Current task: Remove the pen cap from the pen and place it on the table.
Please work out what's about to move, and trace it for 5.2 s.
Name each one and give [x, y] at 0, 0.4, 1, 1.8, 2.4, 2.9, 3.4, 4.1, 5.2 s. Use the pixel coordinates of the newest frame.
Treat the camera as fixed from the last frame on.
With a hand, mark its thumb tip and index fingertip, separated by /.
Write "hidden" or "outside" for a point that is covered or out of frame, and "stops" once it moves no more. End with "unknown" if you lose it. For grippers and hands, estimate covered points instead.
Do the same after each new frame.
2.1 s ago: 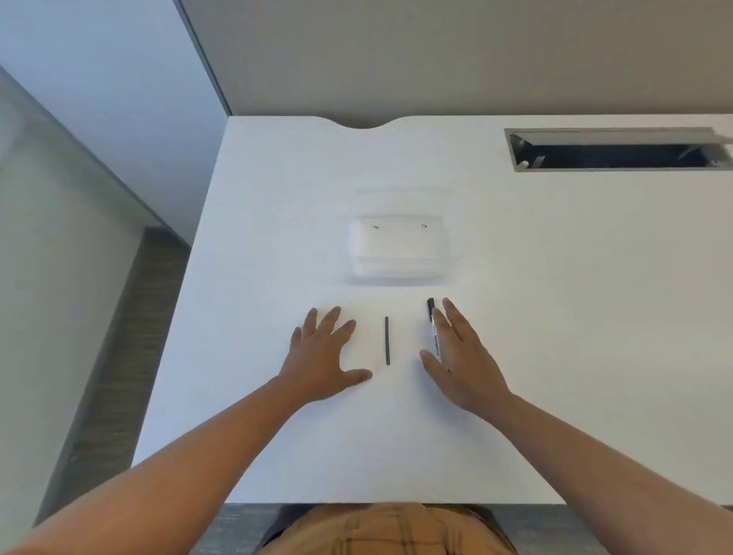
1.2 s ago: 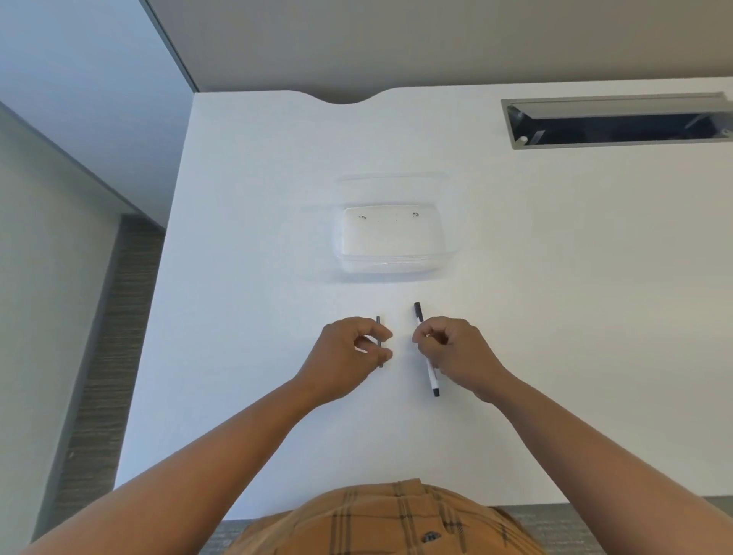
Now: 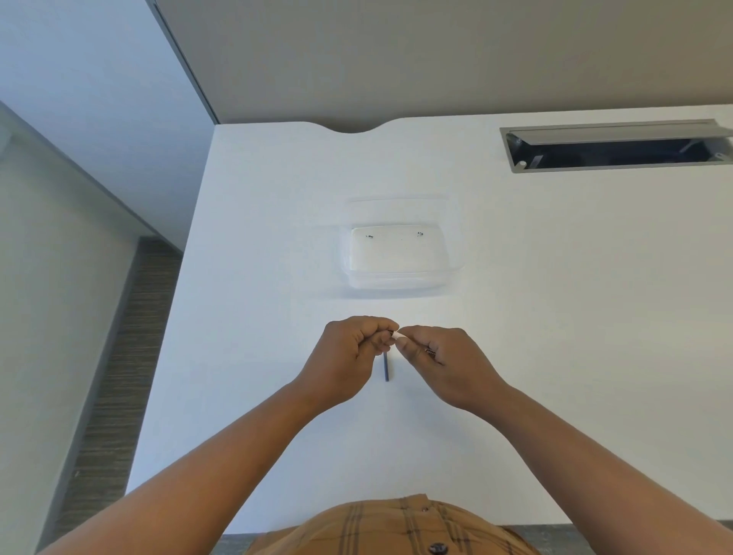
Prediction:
white pen with black cap: [403, 336] [418, 346] [438, 349] [443, 357] [445, 362] [450, 359] [445, 358] [439, 359] [397, 339]
left hand: [378, 333]/[393, 329] [378, 338]/[394, 343] [384, 348]/[381, 363] [390, 356]/[376, 371] [390, 367]/[372, 375] [396, 355]/[375, 371] [393, 357]/[382, 371] [387, 353]/[374, 374] [384, 336]/[391, 336]
right hand: [399, 335]/[397, 355] [403, 342]/[406, 354] [398, 346]/[409, 359] [400, 358]/[415, 374] [399, 362]/[416, 380] [407, 357]/[418, 374] [400, 357]/[412, 372] [397, 358]/[407, 372] [401, 342]/[401, 348]

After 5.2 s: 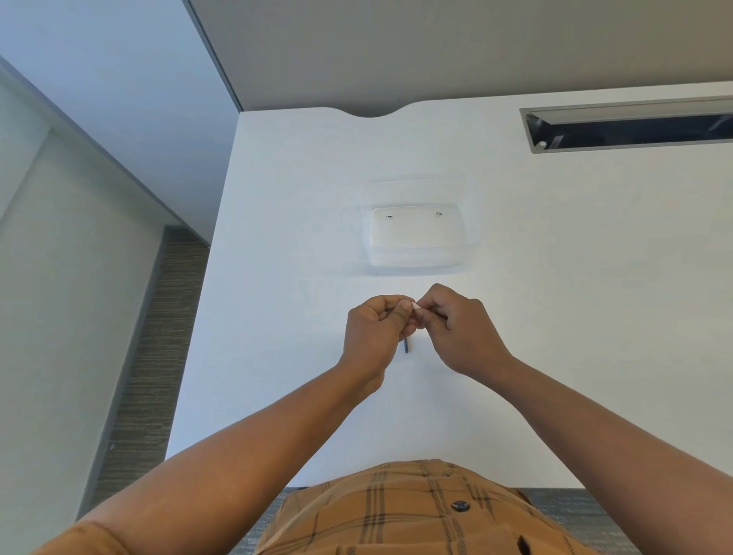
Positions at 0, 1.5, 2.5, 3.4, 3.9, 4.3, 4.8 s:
white pen with black cap: [418, 308] [370, 297] [369, 301] [367, 297] [369, 299] [368, 300] [366, 305]
left hand: [405, 305]/[412, 305] [414, 303]/[426, 300] [426, 300]/[429, 309] [422, 295]/[423, 301] [420, 295]/[424, 301] [419, 298]/[423, 303] [415, 303]/[415, 310]
right hand: [422, 310]/[422, 316] [430, 287]/[435, 320] [436, 297]/[436, 317] [436, 293]/[441, 321] [436, 296]/[432, 309] [434, 297]/[433, 312] [436, 304]/[430, 312]

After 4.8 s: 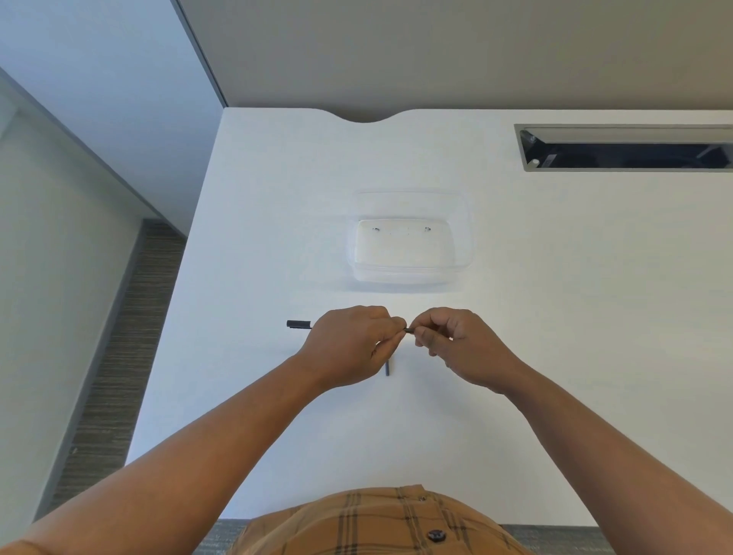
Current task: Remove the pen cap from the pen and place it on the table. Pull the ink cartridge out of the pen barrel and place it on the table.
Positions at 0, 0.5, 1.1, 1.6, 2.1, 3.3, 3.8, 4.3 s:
white pen with black cap: [346, 327] [322, 339] [323, 341] [324, 340] [389, 355] [429, 310] [421, 315] [423, 317]
short black pen end plug: [411, 331] [447, 326] [452, 328] [451, 328] hidden hidden hidden hidden
left hand: [398, 329]/[398, 335] [361, 331]/[363, 336] [358, 334]/[361, 337] [365, 323]/[366, 331] [385, 306]/[390, 303] [386, 329]/[389, 313] [382, 386]/[372, 307] [377, 391]/[374, 307]
right hand: [420, 330]/[413, 338] [452, 335]/[450, 338] [456, 338]/[460, 336] [452, 337]/[459, 338] [418, 352]/[417, 323] [418, 318]/[422, 330] stops

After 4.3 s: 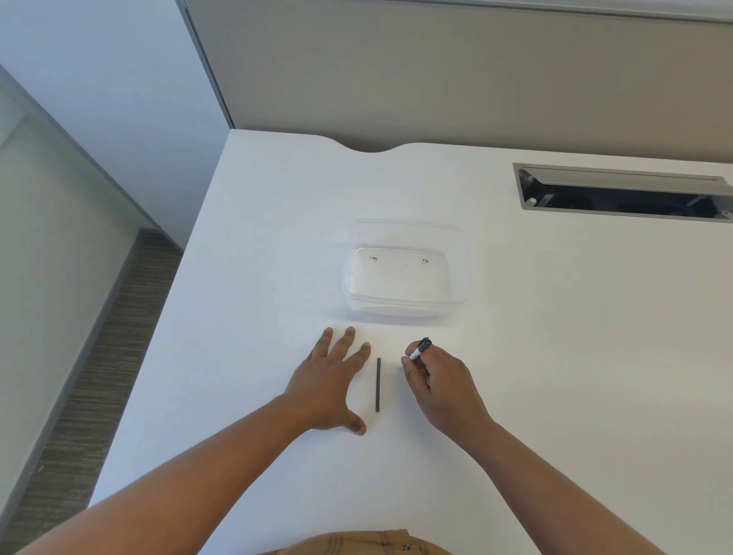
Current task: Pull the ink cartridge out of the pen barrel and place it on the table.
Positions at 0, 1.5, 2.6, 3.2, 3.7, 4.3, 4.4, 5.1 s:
white pen with black cap: [417, 354] [418, 359] [352, 338] [347, 353] [342, 359] [340, 365] [340, 365] [350, 353]
black ink cartridge: hidden hidden hidden hidden [402, 369] [404, 373] [400, 372] [414, 289]
left hand: [366, 428]/[368, 339] [370, 405]/[369, 341] [391, 364]/[392, 358] [371, 364]/[380, 361] [368, 368]/[379, 366] [369, 372]/[379, 370] [368, 370]/[378, 369] [353, 354]/[359, 364]
right hand: [409, 358]/[413, 368] [411, 360]/[416, 377] [395, 371]/[390, 368] [403, 365]/[400, 365] [404, 370]/[394, 360] [398, 373]/[387, 367] [400, 373]/[386, 365] [422, 288]/[408, 287]

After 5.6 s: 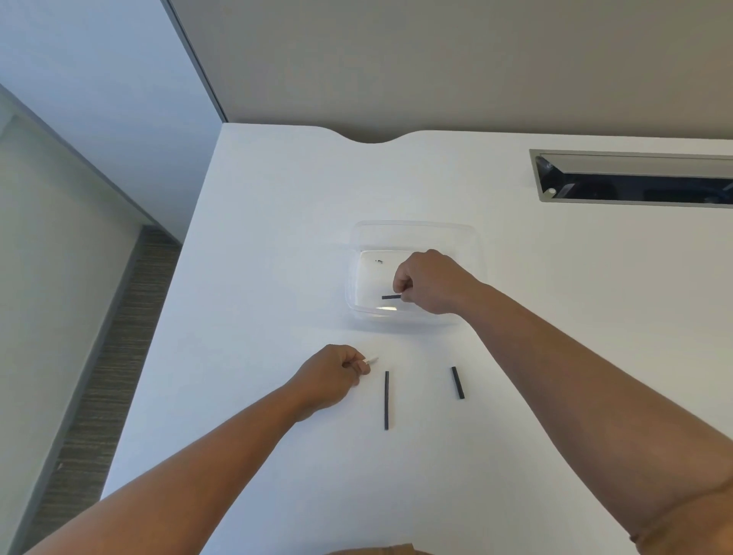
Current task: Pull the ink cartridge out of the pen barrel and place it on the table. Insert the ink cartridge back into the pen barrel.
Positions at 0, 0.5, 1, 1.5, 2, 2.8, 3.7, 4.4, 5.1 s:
white pen with black cap: [360, 364] [359, 362] [358, 367] [351, 374] [360, 365] [368, 377] [370, 384] [373, 377] [374, 372]
long black ink cartridge: [386, 400] [386, 400] [386, 400] [387, 395] [394, 370] [401, 352] [407, 357] [405, 356] [405, 351]
black ink cartridge: [401, 296] [401, 309] [402, 323] stops
left hand: [355, 364]/[367, 373] [357, 362]/[368, 371] [355, 371]/[367, 376] [351, 378]/[366, 381] [352, 371]/[371, 366] [357, 385]/[378, 378] [358, 392]/[378, 384] [361, 387]/[380, 378] [362, 383]/[382, 373]
right hand: [410, 292]/[400, 294] [409, 282]/[400, 276] [393, 372]/[395, 370] [394, 408]/[403, 418] [397, 385]/[399, 392] [398, 372]/[396, 370] [405, 373]/[405, 378] [402, 375]/[403, 369] [400, 371]/[403, 359]

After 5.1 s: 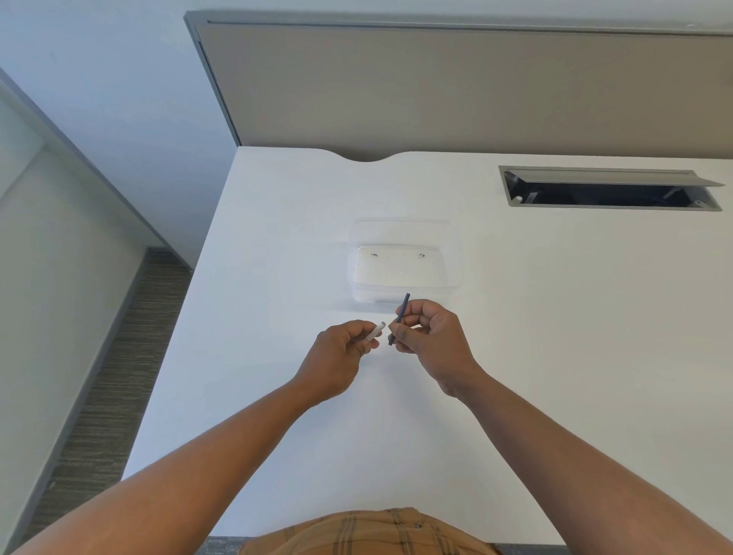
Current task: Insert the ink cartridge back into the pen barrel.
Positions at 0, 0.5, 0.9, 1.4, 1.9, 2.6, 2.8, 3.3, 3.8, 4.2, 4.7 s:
white pen with black cap: [372, 334] [374, 336] [375, 338] [375, 340] [375, 337] [377, 332] [374, 330] [367, 315] [364, 329] [363, 329] [369, 317]
short black pen end plug: [443, 345] [443, 345] [443, 345] [443, 345] [443, 345] [443, 345] [443, 345] [443, 345] [444, 351] [432, 341] [410, 308]
left hand: [362, 344]/[379, 335] [363, 345]/[379, 338] [364, 347]/[380, 341] [365, 347]/[381, 340] [364, 346]/[381, 340] [368, 340]/[384, 331] [369, 335]/[384, 326] [367, 321]/[375, 311] [367, 321]/[369, 320] [369, 320]/[369, 320] [370, 319]/[380, 308]
right hand: [394, 327]/[397, 317] [398, 319]/[401, 311] [404, 316]/[403, 317] [408, 311]/[406, 318] [407, 305]/[411, 310] [408, 308]/[402, 316] [418, 313]/[413, 315] [442, 350]/[438, 337] [449, 367]/[447, 354] [439, 354]/[433, 346] [421, 321]/[415, 312]

